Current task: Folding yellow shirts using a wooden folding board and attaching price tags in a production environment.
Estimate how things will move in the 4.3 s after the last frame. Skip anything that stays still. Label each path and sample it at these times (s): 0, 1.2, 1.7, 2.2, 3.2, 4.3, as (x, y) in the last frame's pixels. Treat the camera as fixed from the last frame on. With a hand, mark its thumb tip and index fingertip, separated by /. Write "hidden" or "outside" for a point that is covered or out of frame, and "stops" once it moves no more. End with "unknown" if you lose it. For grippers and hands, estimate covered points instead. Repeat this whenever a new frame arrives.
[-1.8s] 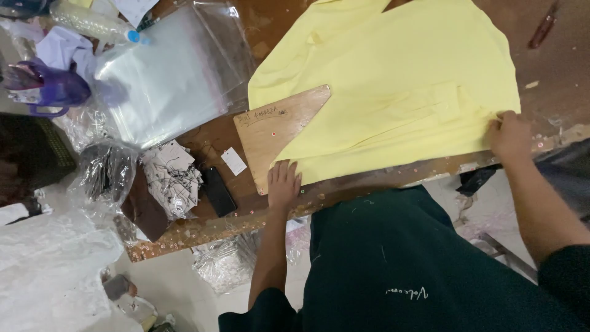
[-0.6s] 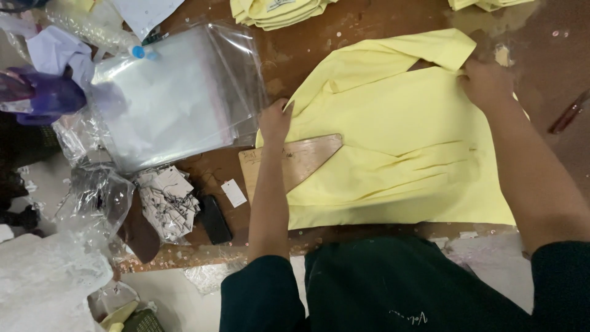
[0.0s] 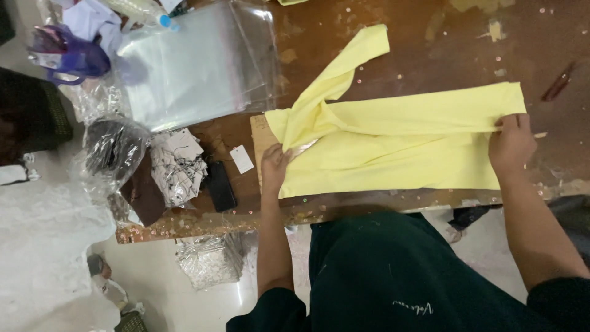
yellow collared shirt: (396, 143) (383, 150) (384, 160) (387, 149) (388, 143) (373, 150)
left hand: (291, 152)/(288, 155) (282, 153)/(286, 155) (298, 164)/(313, 164) (310, 170)/(302, 156) (513, 202)/(519, 176) (434, 186)/(433, 183)
right hand: (505, 131)/(499, 125) (386, 266)/(374, 272) (329, 100)/(315, 73) (324, 146)/(328, 129) (511, 101)/(511, 86) (490, 145)/(474, 141)

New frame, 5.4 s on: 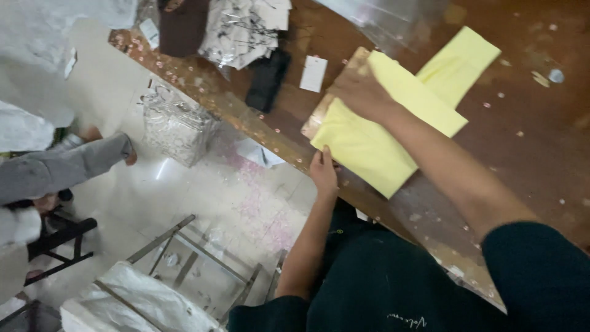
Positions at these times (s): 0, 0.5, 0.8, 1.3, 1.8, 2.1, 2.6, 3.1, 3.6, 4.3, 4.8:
yellow collared shirt: (387, 124) (385, 121) (415, 120) (410, 141) (415, 142) (415, 140) (420, 142) (409, 139) (406, 137) (396, 107) (396, 107)
wooden folding board: (334, 94) (344, 87) (441, 166) (440, 177) (440, 184) (442, 207) (534, 217) (526, 208) stops
left hand: (325, 148)/(334, 158) (317, 132)/(311, 135) (357, 209)/(349, 215) (386, 223)/(393, 217) (407, 143)/(426, 129) (411, 141)/(426, 127) (437, 188)/(444, 162) (398, 207)/(419, 193) (380, 188)/(382, 172) (287, 24)/outside (252, 7)/(253, 1)
right hand: (340, 95)/(329, 97) (403, 95)/(415, 91) (489, 110)/(478, 79) (442, 170)/(438, 153) (432, 207)/(430, 203) (459, 237)/(456, 236) (538, 282)/(552, 296) (434, 180)/(447, 157) (401, 178)/(420, 158) (371, 134)/(399, 119) (375, 139)/(400, 123)

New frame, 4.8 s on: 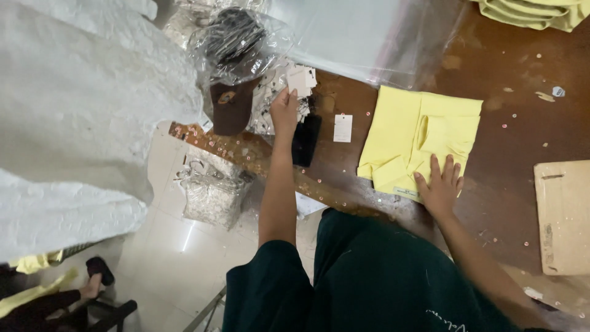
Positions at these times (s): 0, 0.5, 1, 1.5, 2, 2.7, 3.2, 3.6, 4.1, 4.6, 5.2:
yellow collared shirt: (420, 145) (420, 145) (420, 145) (420, 145) (430, 160) (426, 155) (431, 157) (432, 157) (437, 158) (440, 164) (440, 164)
white price tag with string: (299, 82) (391, 128) (421, 153) (424, 166) (526, 238) (496, 231) (486, 237) (482, 234) (479, 233) (440, 231) (451, 238)
left hand: (294, 92)/(292, 87) (391, 141)/(388, 130) (423, 164)/(421, 156) (407, 170)/(401, 157) (440, 217)/(439, 196) (446, 209)/(444, 207) (448, 208)/(449, 206) (448, 208)/(446, 206) (448, 207)/(449, 206) (439, 184)/(438, 184) (453, 205)/(459, 182)
right hand: (415, 174)/(433, 156) (437, 186)/(445, 168) (439, 194)/(434, 194) (516, 200)/(518, 205) (504, 212)/(494, 224) (451, 213)/(446, 218) (450, 216)/(450, 213) (449, 216)/(446, 208) (447, 210)/(446, 210) (452, 246)/(453, 242) (455, 229)/(456, 225)

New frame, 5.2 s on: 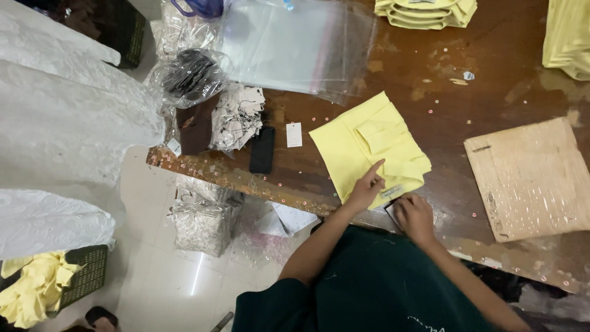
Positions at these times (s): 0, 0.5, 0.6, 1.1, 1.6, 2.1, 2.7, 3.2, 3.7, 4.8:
yellow collared shirt: (371, 149) (371, 149) (371, 149) (371, 149) (371, 149) (371, 149) (371, 149) (371, 149) (366, 149) (407, 150)
white price tag with string: (393, 215) (396, 212) (395, 211) (395, 211) (395, 211) (395, 211) (390, 204) (410, 208) (374, 172) (374, 172)
left hand: (382, 181)/(384, 160) (389, 195)/(394, 167) (389, 194)/(390, 165) (388, 192)/(391, 165) (389, 192)/(396, 170) (390, 191)/(397, 171) (391, 188)/(395, 174) (374, 192)/(374, 180) (343, 191)/(326, 182) (377, 157)/(361, 144)
right hand: (396, 206)/(396, 203) (395, 194)/(395, 189) (394, 194)/(396, 189) (393, 192)/(394, 188) (396, 191)/(397, 188) (395, 192)/(395, 188) (401, 191)/(397, 191) (419, 214)/(419, 210) (393, 140)/(409, 132) (427, 159)/(440, 146)

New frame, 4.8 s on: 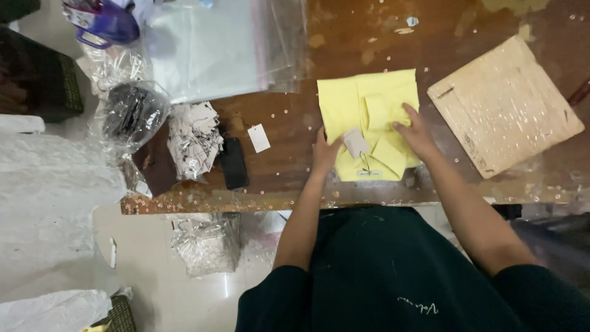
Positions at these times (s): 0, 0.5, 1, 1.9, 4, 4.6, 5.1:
yellow collared shirt: (370, 123) (368, 122) (368, 123) outside outside stops
left hand: (344, 137)/(326, 127) (334, 144)/(321, 134) (332, 141)/(320, 136) outside outside outside (408, 202)/(426, 180)
right hand: (394, 123)/(403, 104) (398, 127)/(403, 109) (397, 127)/(402, 111) outside outside outside (425, 213)/(443, 201)

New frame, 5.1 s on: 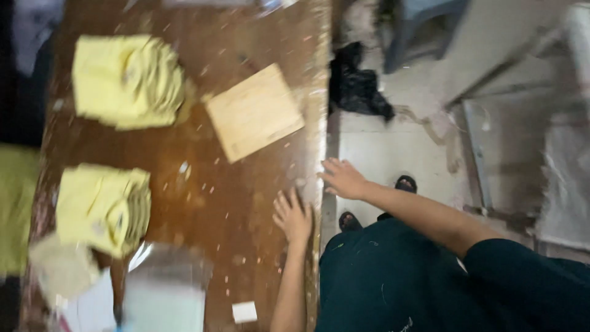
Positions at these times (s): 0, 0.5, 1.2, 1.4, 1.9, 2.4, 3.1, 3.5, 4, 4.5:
left hand: (312, 207)/(295, 191) (299, 243)/(280, 230) (298, 244)/(279, 231) (297, 244)/(279, 231) (297, 244)/(280, 232) (304, 234)/(285, 223) (537, 138)/(548, 128) outside outside (501, 24)/(496, 24)
right hand: (328, 190)/(319, 174) (304, 228)/(288, 215) stops

